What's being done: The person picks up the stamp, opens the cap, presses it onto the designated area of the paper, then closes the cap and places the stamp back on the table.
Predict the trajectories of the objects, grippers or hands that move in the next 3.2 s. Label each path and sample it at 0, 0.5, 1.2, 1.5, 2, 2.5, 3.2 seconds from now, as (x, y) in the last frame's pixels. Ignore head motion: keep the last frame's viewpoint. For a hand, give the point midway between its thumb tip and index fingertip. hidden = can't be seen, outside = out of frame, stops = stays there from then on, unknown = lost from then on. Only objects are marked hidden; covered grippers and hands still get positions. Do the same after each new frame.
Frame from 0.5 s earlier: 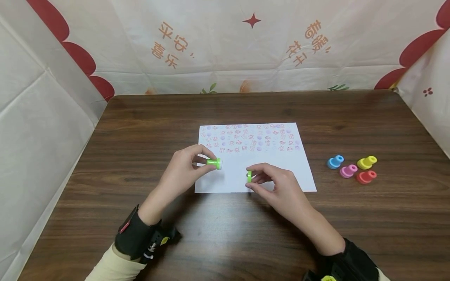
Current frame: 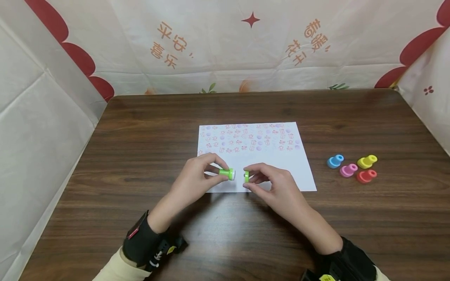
green stamp body: (227, 173) (235, 178) (238, 181) (245, 176) (269, 161) (292, 151) hidden
green stamp cap: (246, 176) (244, 178) (247, 182) (254, 177) (279, 164) (300, 156) hidden
left hand: (235, 175) (243, 179) (247, 182) (244, 173) (231, 159) (225, 157) unknown
right hand: (251, 179) (248, 181) (246, 184) (253, 178) (277, 164) (298, 154) unknown

